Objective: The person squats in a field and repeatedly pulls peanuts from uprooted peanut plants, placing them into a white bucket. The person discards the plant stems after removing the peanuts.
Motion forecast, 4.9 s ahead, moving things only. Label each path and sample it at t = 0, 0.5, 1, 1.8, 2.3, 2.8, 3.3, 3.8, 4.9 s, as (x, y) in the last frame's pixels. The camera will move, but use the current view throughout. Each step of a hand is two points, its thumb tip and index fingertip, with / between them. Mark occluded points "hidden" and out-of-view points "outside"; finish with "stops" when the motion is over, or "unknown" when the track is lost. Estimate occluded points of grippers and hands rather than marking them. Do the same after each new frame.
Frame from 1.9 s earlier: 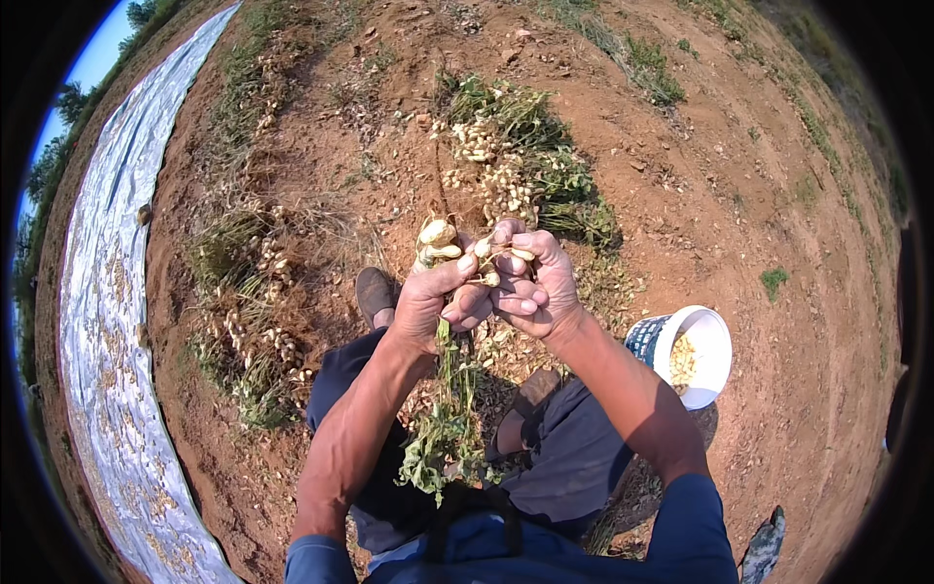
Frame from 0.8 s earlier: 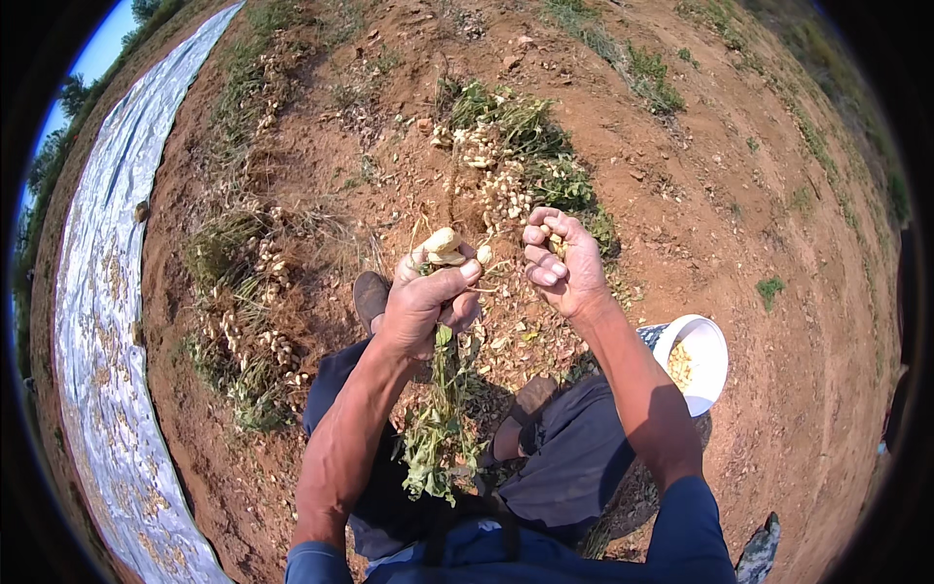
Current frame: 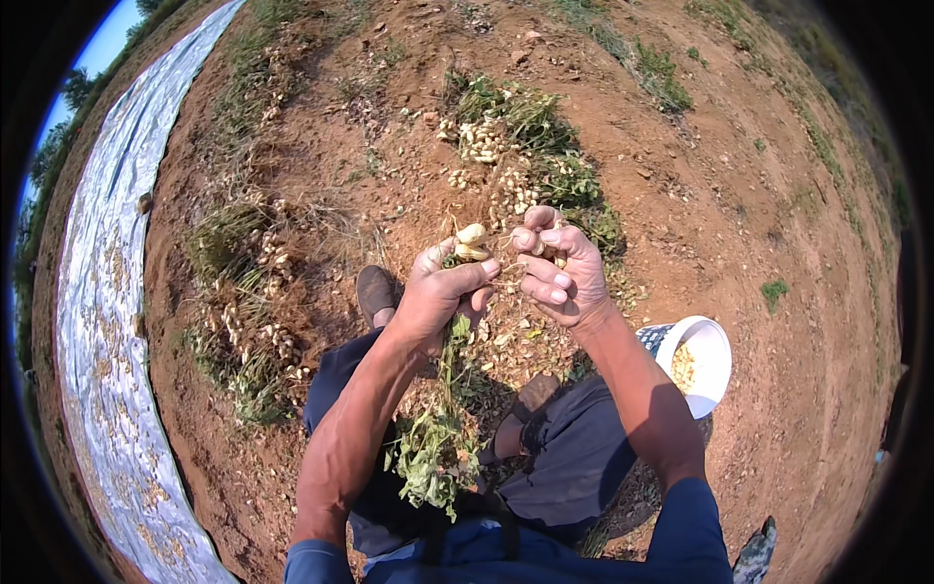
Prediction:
small uprooted peanut plant: (450, 358) (455, 345) (451, 367) (455, 364) (269, 311) hidden hidden hidden hidden
handful of peanut pods: (552, 255) (516, 248) (509, 258) (518, 262) (711, 338) hidden hidden hidden hidden
left hand: (494, 259)/(486, 251) (469, 280)/(462, 262) (478, 278)/(478, 275) (478, 257)/(480, 269) (226, 236)/(230, 245) (368, 552)/(364, 545) (291, 466)/(282, 453) (465, 381)/(472, 368) (493, 382)/(498, 370)
right hand: (551, 230)/(537, 220) (494, 242)/(499, 262) (485, 260)/(488, 259) (503, 264)/(486, 262) (697, 333)/(700, 326) (677, 371)/(683, 364) (555, 283)/(553, 274) (481, 287)/(479, 285) (696, 322)/(697, 327)

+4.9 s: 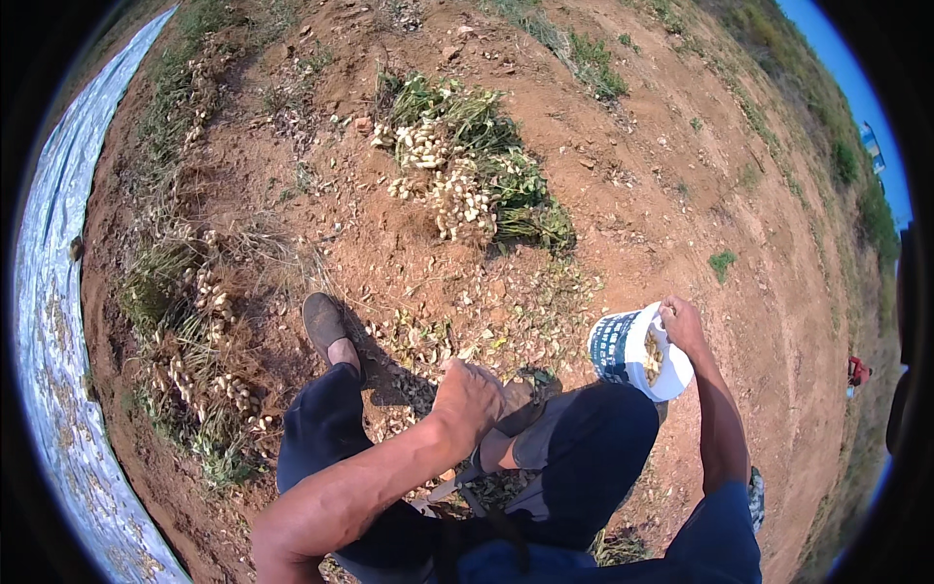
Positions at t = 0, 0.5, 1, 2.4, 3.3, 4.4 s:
leafy peanut plant with many pods: (504, 219) (504, 219) (496, 221) (470, 323) (495, 267) (428, 283)
left hand: (477, 407)/(477, 393) (471, 425)/(472, 415) (484, 428)/(475, 404) (483, 300)/(482, 303) (444, 246)/(438, 249) (412, 224)/(422, 223)
right hand: (663, 309)/(664, 314) (601, 293)/(599, 279) (465, 207)/(454, 203) (520, 207)/(498, 225) (495, 268)/(518, 259) (433, 361)/(443, 312)

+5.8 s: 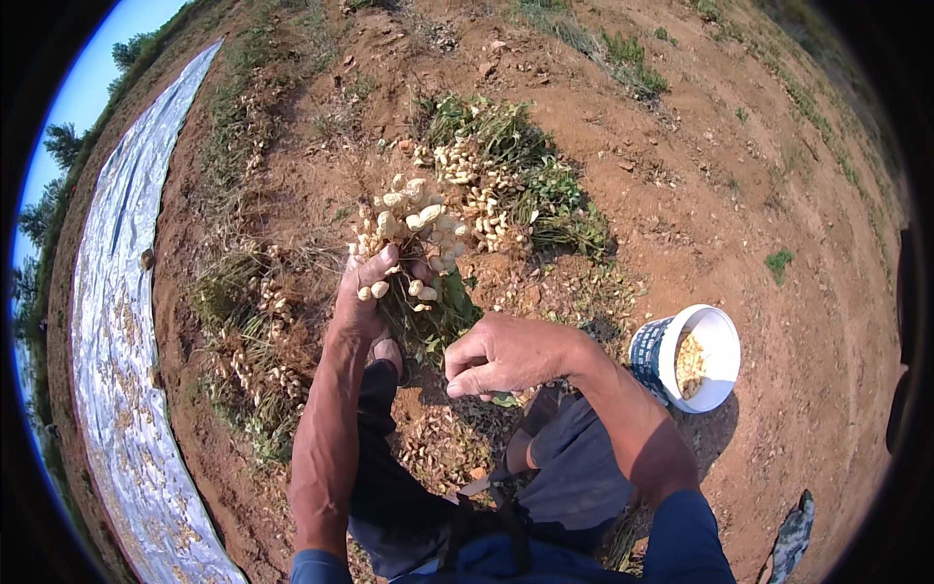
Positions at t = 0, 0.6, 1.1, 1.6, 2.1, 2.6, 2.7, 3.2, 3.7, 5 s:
leafy peanut plant with many pods: (420, 292) (469, 317) (481, 336) (483, 338) (483, 339) (483, 332) (482, 334) (480, 333) (466, 340) (452, 339)
left hand: (388, 245)/(413, 239) (458, 291)/(466, 253) (461, 303)/(491, 278) (465, 285)/(485, 267) (463, 273)/(482, 278) (469, 257)/(480, 258) (469, 259)/(480, 259) (463, 256)/(477, 265) (478, 286)/(485, 287) (429, 259)/(438, 275)
right hand: (452, 397)/(467, 383) (473, 232)/(481, 190) (483, 239)/(477, 218) (481, 232)/(479, 224) (475, 220)/(464, 211) (475, 216)/(483, 211) (470, 219)/(479, 214) (460, 214)/(470, 218) (478, 238)/(466, 242) (697, 341)/(712, 337)

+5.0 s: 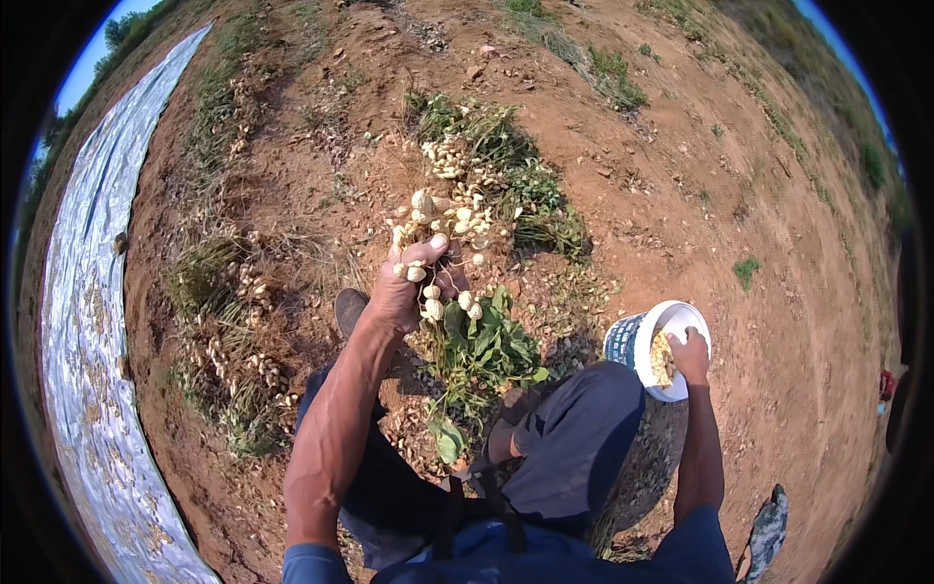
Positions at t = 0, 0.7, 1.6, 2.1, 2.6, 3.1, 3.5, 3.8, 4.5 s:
leafy peanut plant with many pods: (458, 314) (466, 313) (479, 318) (482, 317) (479, 322) (477, 325) (480, 323) (475, 316) (469, 308)
handful of peanut pods: hidden hidden (499, 236) (498, 226) (494, 225) (503, 224) (500, 226) (586, 231) hidden
left hand: (441, 236)/(446, 253) (458, 262)/(468, 253) (473, 254)/(484, 252) (473, 250)/(479, 246) (485, 248)/(491, 264) (487, 256)/(492, 262) (460, 247)/(480, 273) (450, 234)/(467, 252) (435, 246)/(464, 250)
right hand: (673, 335)/(687, 332) (452, 249)/(456, 194) (492, 239)/(484, 208) (472, 238)/(482, 221) (469, 227)/(489, 230) (483, 225)/(485, 241) (507, 207)/(487, 216) (586, 198)/(574, 207) (617, 314)/(619, 296)

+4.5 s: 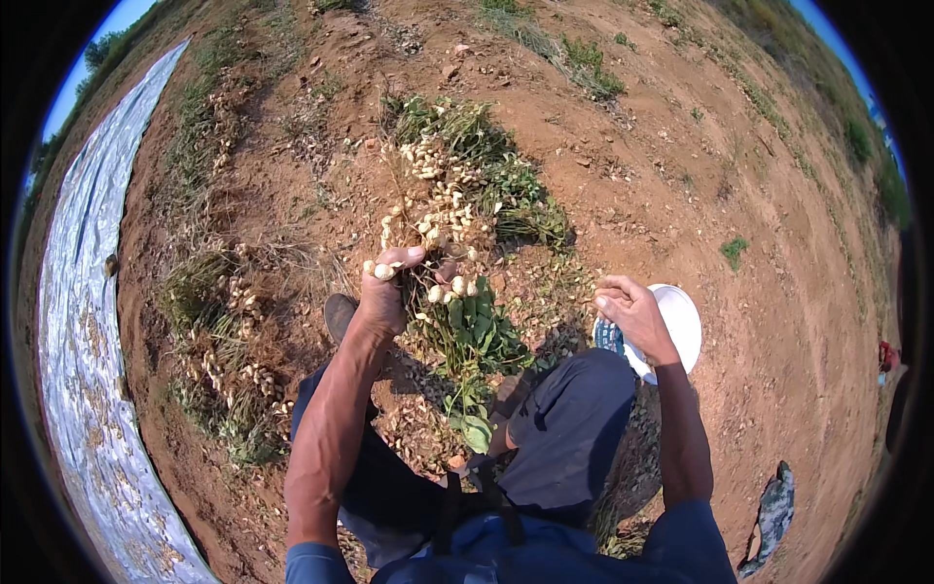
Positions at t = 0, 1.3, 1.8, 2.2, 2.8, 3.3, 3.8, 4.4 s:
leafy peanut plant with many pods: (450, 304) (455, 310) (451, 309) (453, 313) (441, 331) (450, 328) (457, 314) (440, 314)
left hand: (412, 245)/(441, 248) (456, 269)/(460, 239) (459, 275)/(458, 251) (448, 272)/(458, 258) (446, 293)/(449, 264) (443, 272)/(463, 269) (445, 240)/(459, 273) (420, 232)/(431, 241)
right hand: (598, 301)/(601, 283) (475, 241)/(472, 242) (481, 253)/(478, 250) (495, 255)/(482, 265) (469, 290)/(445, 262) (480, 257)/(460, 252) (516, 225)/(506, 225) (663, 336)/(670, 321)

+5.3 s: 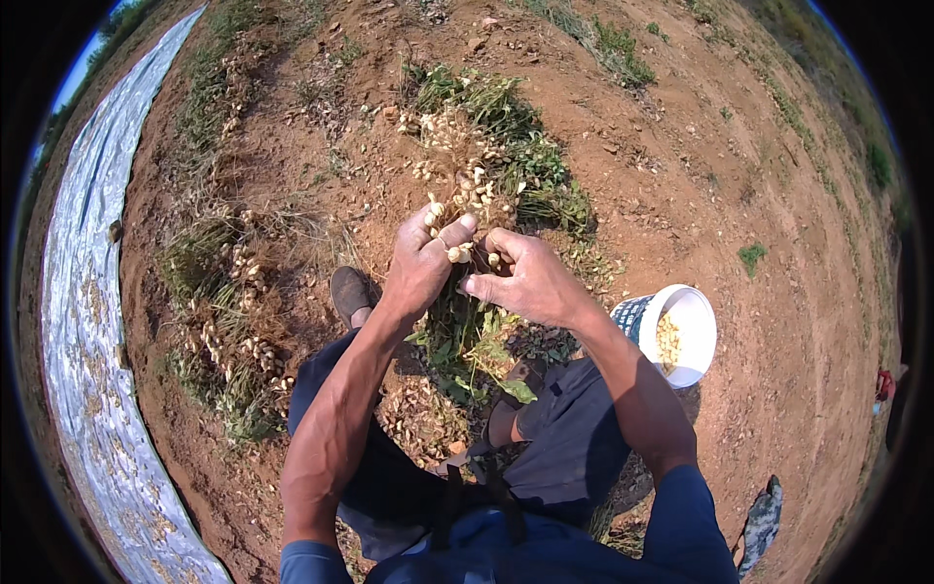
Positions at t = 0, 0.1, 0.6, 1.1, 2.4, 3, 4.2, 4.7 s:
leafy peanut plant with many pods: (460, 304) (462, 306) (464, 315) (465, 318) (452, 319) (452, 302) (428, 257) (466, 295)
handful of peanut pods: (495, 258) (498, 263) (517, 242) (537, 221) (509, 299) (522, 267) (511, 240) (540, 256)
left hand: (472, 217)/(472, 214) (475, 217)/(476, 216) (497, 250)/(491, 245) (477, 246)/(456, 280) (475, 240)/(458, 231) (481, 244)/(458, 220) (477, 252)/(465, 215) (487, 244)/(485, 217)
right hand: (466, 286)/(488, 265) (477, 280)/(493, 272) (509, 261)/(509, 253) (546, 201)/(528, 211) (492, 274)/(492, 303) (519, 233)/(510, 257) (481, 237)/(488, 235) (530, 229)/(517, 232)

